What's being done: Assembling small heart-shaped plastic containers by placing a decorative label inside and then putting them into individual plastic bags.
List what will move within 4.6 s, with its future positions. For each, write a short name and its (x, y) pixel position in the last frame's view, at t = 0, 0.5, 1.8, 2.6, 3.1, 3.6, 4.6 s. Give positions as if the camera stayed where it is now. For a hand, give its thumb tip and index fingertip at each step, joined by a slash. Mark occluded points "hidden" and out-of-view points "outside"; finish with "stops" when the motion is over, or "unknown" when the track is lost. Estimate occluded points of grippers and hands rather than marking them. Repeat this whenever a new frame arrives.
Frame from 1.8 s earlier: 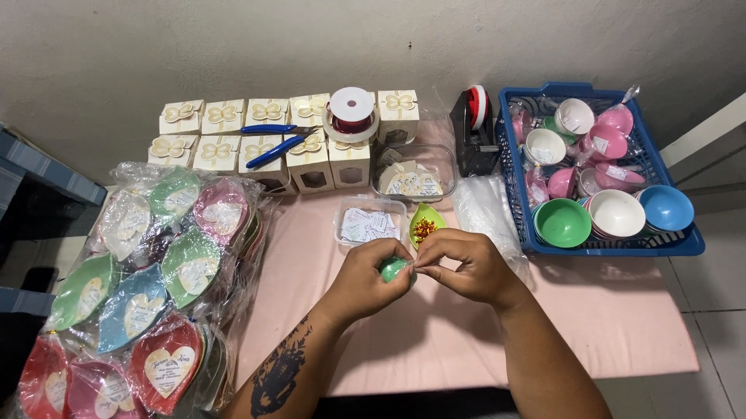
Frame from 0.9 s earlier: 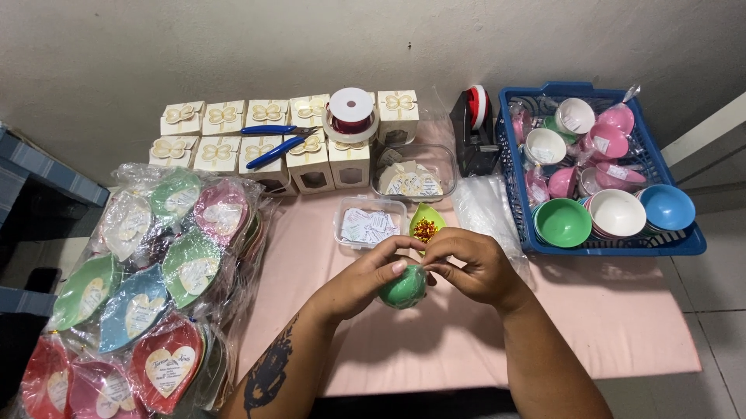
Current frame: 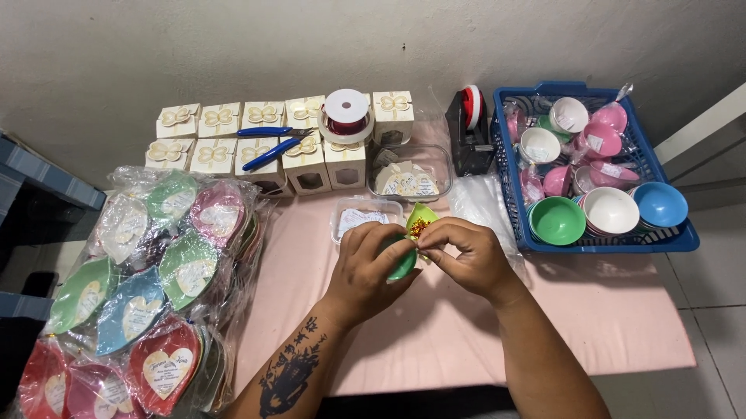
green bowl with label in clear bag: (401, 262) (408, 260) (409, 287) (398, 298) (412, 277) (408, 284) (393, 270)
left hand: (417, 262)/(418, 238) (425, 269)/(419, 243) (419, 271)/(421, 262) (417, 275)/(419, 281) (417, 267)/(418, 256) (413, 266)/(420, 262) (390, 240)/(397, 247)
right hand: (422, 249)/(420, 247) (428, 243)/(422, 240) (418, 251)/(428, 261) (421, 271)/(413, 252) (423, 255)/(423, 254) (421, 257)/(428, 260) (440, 242)/(428, 243)

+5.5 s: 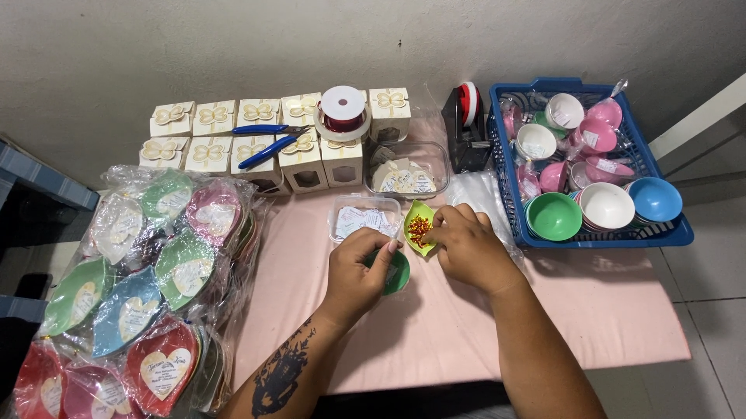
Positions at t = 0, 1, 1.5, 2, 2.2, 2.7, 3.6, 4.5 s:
green bowl with label in clear bag: (394, 271) (394, 272) (397, 276) (396, 277) (399, 281) (404, 286) (401, 279) (403, 266)
metallic twist tie: hidden hidden (417, 239) (415, 241) (411, 247) (413, 262) (411, 252) (412, 244)
left hand: (393, 243)/(399, 249) (392, 244)/(398, 250) (399, 247)/(403, 256) (398, 246)/(403, 256) (402, 251)/(407, 259) (409, 263)/(414, 266) (405, 258)/(409, 253) (403, 249)/(409, 246)
right hand: (445, 248)/(436, 246) (433, 259)/(434, 252) (421, 242)/(420, 240) (421, 248)/(419, 240) (416, 261)/(417, 234) (419, 268)/(413, 256) (416, 261)/(411, 248) (416, 252)/(413, 239)

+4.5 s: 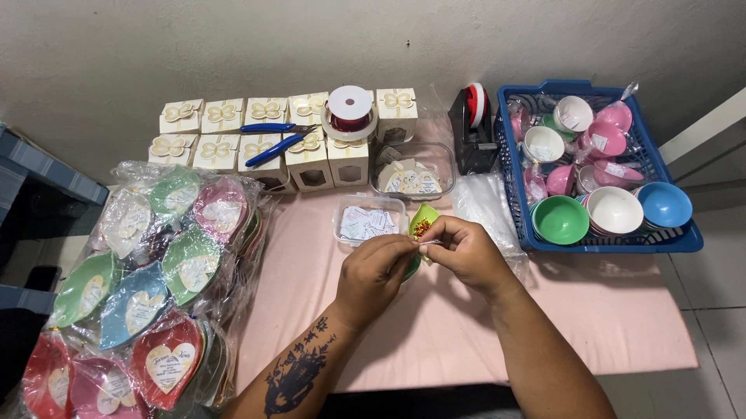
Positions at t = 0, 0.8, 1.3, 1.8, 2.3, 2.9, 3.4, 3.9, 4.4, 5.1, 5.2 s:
green bowl with label in clear bag: (410, 265) (407, 274) (404, 273) (406, 274) (404, 281) (412, 289) (405, 277) (406, 280) (406, 279) (407, 274) (407, 273)
metallic twist tie: (420, 243) (414, 249) (411, 246) (415, 246) (417, 253) (411, 257) (407, 243) stops
left hand: (410, 249)/(416, 245) (409, 257)/(414, 251) (406, 253)/(409, 249) (411, 254)/(412, 250) (414, 258)/(414, 253) (416, 263)/(416, 260) (403, 250)/(404, 249) stops
right hand: (423, 252)/(421, 239) (424, 256)/(418, 251) (415, 253)/(411, 245) (420, 249)/(420, 243) (421, 255)/(419, 252) (414, 258)/(413, 256) (413, 250)/(412, 241) (415, 250)/(413, 248) (415, 247)/(413, 251) (413, 244)/(411, 246) (413, 244)/(411, 244)

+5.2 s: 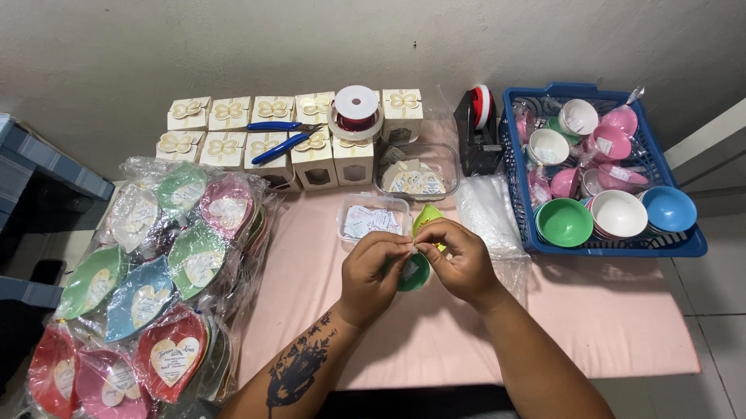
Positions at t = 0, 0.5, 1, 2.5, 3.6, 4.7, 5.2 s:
green bowl with label in clear bag: (413, 271) (407, 257) (407, 258) (404, 264) (409, 262) (408, 257) (406, 266)
left hand: (408, 251)/(409, 251) (404, 246)/(406, 249) (408, 243)/(411, 248) (406, 239)/(409, 238) (412, 242)/(408, 246) (403, 241)/(405, 229) (392, 234)/(407, 239)
right hand: (419, 243)/(417, 242) (416, 252)/(411, 246) (417, 254)/(414, 243) (416, 244)/(416, 244) (418, 242)/(423, 243) (428, 234)/(430, 236) (430, 242)/(437, 265)

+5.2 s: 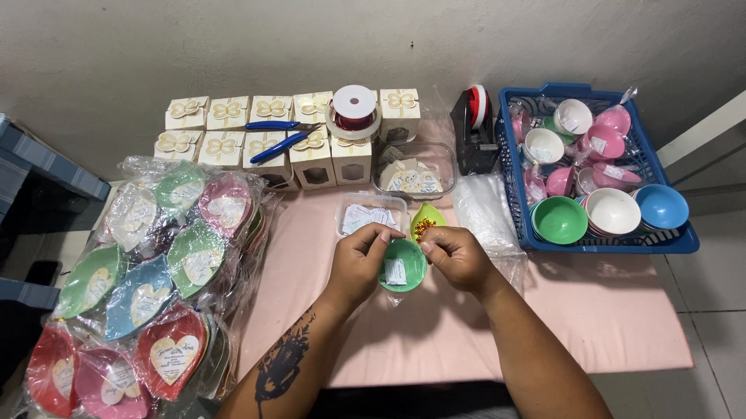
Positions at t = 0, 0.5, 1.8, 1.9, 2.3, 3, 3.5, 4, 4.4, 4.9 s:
green bowl with label in clear bag: (401, 265) (404, 256) (434, 233) (481, 185) (579, 113) stops
clear plastic bag: (509, 274) (509, 274) (509, 274) (509, 274) (509, 274) (519, 289) (491, 308) (449, 246) (431, 241) (424, 240)
left hand: (387, 234)/(402, 238) (394, 241)/(397, 219) (379, 258)/(387, 224) (384, 257)/(394, 228) (400, 256)/(411, 240) (481, 321)/(494, 305) (488, 319)/(488, 273) (427, 247)/(432, 248) (404, 239)/(417, 238) (355, 240)/(376, 196)
right hand: (425, 241)/(432, 264) (433, 232)/(436, 258) (473, 230)/(470, 219) (528, 185)/(525, 179) (582, 219)/(582, 204) (539, 306)/(535, 304) (531, 318)/(553, 297) (478, 246)/(485, 245) (446, 243)/(438, 237) (448, 253)/(441, 234)

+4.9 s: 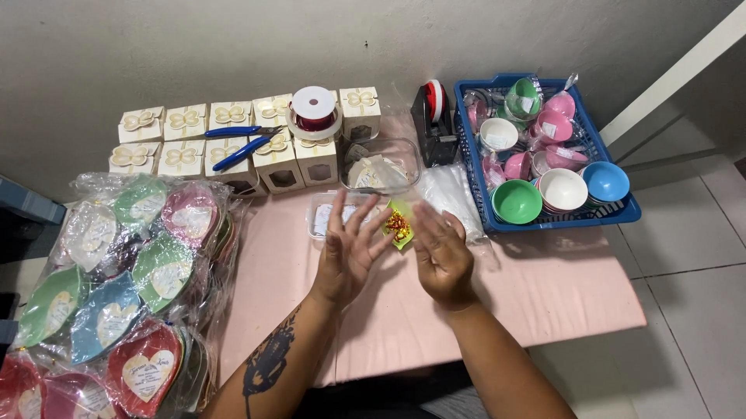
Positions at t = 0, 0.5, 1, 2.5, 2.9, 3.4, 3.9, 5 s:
small green plastic bowl: (516, 201) (516, 201) (516, 201) (406, 230) (369, 217) (370, 222) (375, 219) (370, 214)
clear plastic bag: (390, 227) (373, 246) (365, 228) (344, 218) (322, 211) (357, 213) (363, 212) (365, 215)
left hand: (323, 232)/(343, 190) (355, 228)/(366, 191) (340, 215)/(358, 190) (320, 215)/(330, 189) (338, 219)/(327, 192) (372, 225)/(348, 189) (365, 228)/(344, 191) (341, 222)/(340, 191)
right hand: (413, 236)/(405, 219) (367, 293)/(366, 243) (441, 230)/(438, 224) (422, 220)/(429, 221) (391, 198)/(384, 202) (387, 207)/(383, 199) (389, 206)/(398, 198) (388, 212)/(398, 195)

